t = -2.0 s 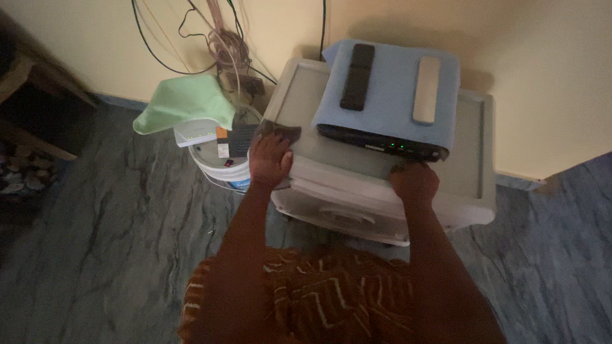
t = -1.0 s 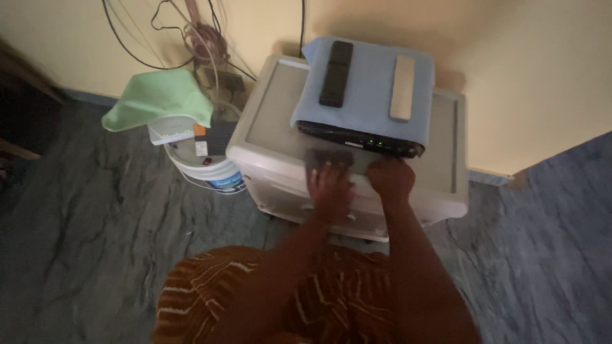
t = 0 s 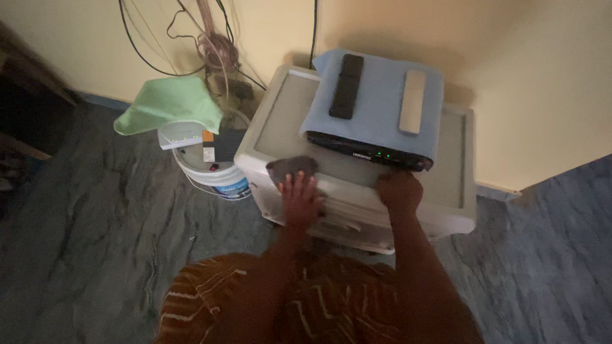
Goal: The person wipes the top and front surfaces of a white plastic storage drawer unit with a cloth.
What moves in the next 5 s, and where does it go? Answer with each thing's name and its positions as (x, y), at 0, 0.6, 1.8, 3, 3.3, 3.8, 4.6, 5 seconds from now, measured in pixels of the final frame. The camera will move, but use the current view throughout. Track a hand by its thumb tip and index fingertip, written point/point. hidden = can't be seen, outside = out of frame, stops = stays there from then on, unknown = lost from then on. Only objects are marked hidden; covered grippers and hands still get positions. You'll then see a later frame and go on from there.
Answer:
dark grey wiping cloth: (293, 175) (276, 154) (291, 114) (292, 99) (287, 122) (284, 139) (351, 179) (355, 191)
left hand: (322, 197)/(312, 179) (295, 159)/(291, 148) (305, 121)/(309, 102) (312, 106)/(312, 88) (301, 139)/(308, 108) (307, 152)/(301, 133) (374, 197)/(369, 186) (336, 173)/(331, 168)

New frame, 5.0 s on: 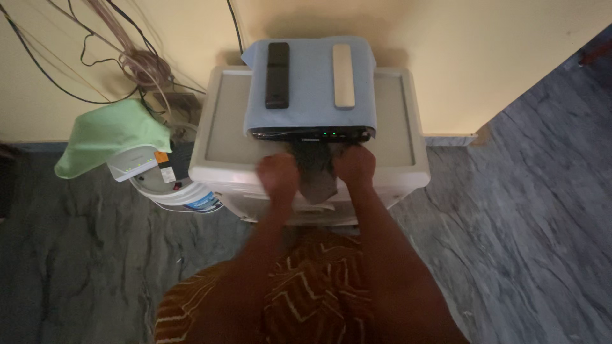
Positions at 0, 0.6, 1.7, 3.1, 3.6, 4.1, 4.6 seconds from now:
dark grey wiping cloth: (315, 172) (315, 172) (313, 162) (353, 167) (298, 166) (347, 169) (385, 153)
left hand: (290, 158)/(284, 154) (252, 158)/(239, 154) (246, 153)/(238, 148) stops
right hand: (339, 154)/(346, 159) (338, 156)/(344, 157) (277, 173)/(289, 159) (322, 165)/(347, 151) (277, 183)/(273, 167) (332, 173)/(335, 161) (363, 153)/(371, 132)

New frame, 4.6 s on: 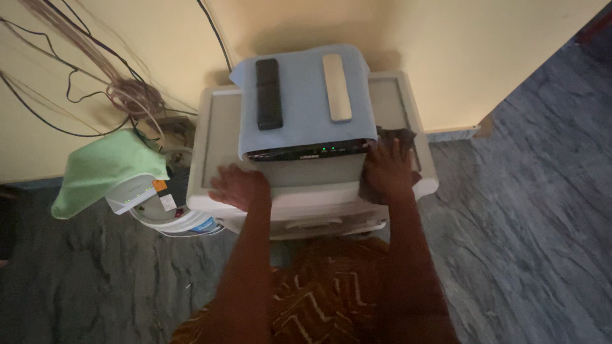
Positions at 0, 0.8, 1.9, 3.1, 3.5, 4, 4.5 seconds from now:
dark grey wiping cloth: (388, 161) (387, 109) (395, 102) (398, 185) (370, 196) (314, 201) (287, 195)
right hand: (366, 163)/(372, 140) (362, 125)/(361, 103) (388, 91)/(401, 92) (398, 171)/(425, 166) (364, 183)/(404, 185) (286, 202)/(329, 186) (256, 215)/(269, 187)

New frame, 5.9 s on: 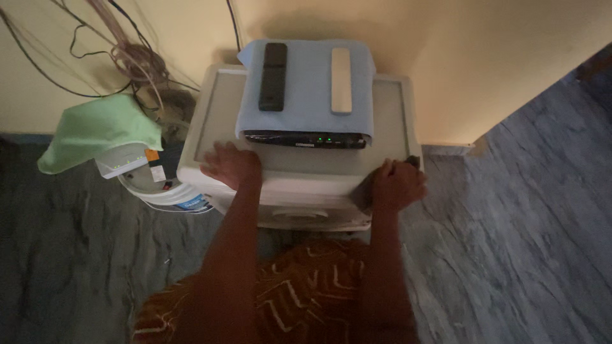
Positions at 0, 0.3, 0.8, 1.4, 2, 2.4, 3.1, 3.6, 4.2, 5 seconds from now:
dark grey wiping cloth: (381, 185) (354, 181) (296, 171) (284, 181) (284, 181) (284, 181) (278, 172) (232, 160) (220, 139) (227, 104)
left hand: (243, 153)/(232, 150) (241, 150)/(226, 144) (241, 152)/(229, 145) (245, 149)/(233, 145) (246, 152)/(236, 149) (243, 154)/(235, 147) (303, 181)/(291, 169) (253, 166)/(246, 152) (244, 149)/(239, 135) (239, 117)/(245, 93)
right hand: (389, 163)/(396, 168) (348, 168)/(366, 157) (272, 173)/(284, 165) (329, 163)/(338, 159) (331, 165)/(335, 168) (324, 165)/(333, 171) (326, 163)/(333, 169) (325, 163)/(335, 173) stops

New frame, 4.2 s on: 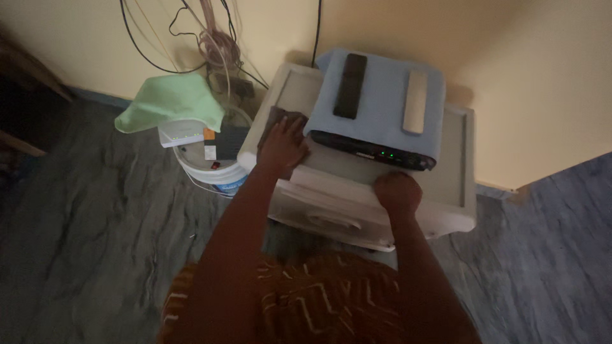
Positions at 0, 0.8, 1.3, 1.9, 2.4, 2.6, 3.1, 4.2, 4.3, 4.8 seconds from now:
dark grey wiping cloth: (283, 136) (294, 104) (292, 90) (278, 119) (265, 145) (265, 147) (293, 160) (352, 186) stops
left hand: (306, 149)/(303, 136) (303, 118)/(314, 97) (309, 90)/(308, 77) (292, 112)/(280, 95) (286, 139)/(271, 119) (287, 146)/(272, 126) (320, 163)/(294, 142) (361, 185)/(349, 162) (344, 180)/(335, 161) (303, 154)/(278, 139)

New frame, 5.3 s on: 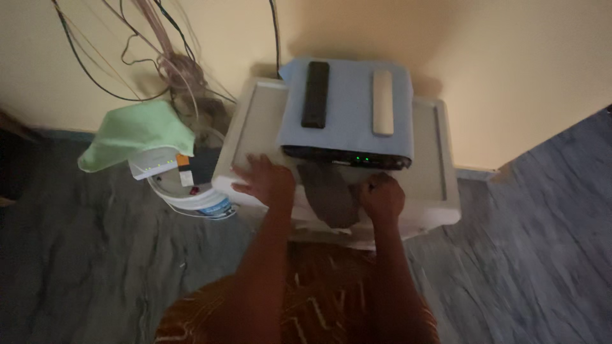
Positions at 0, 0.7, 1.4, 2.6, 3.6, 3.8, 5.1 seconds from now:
dark grey wiping cloth: (329, 194) (328, 182) (402, 198) (384, 192) (316, 183) (331, 184) (378, 195)
right hand: (367, 183)/(372, 185) (304, 191)/(313, 166) (388, 197)/(390, 185) (362, 196)/(369, 191) (301, 191)/(300, 178) (318, 196)/(317, 183) (360, 211)/(368, 197)

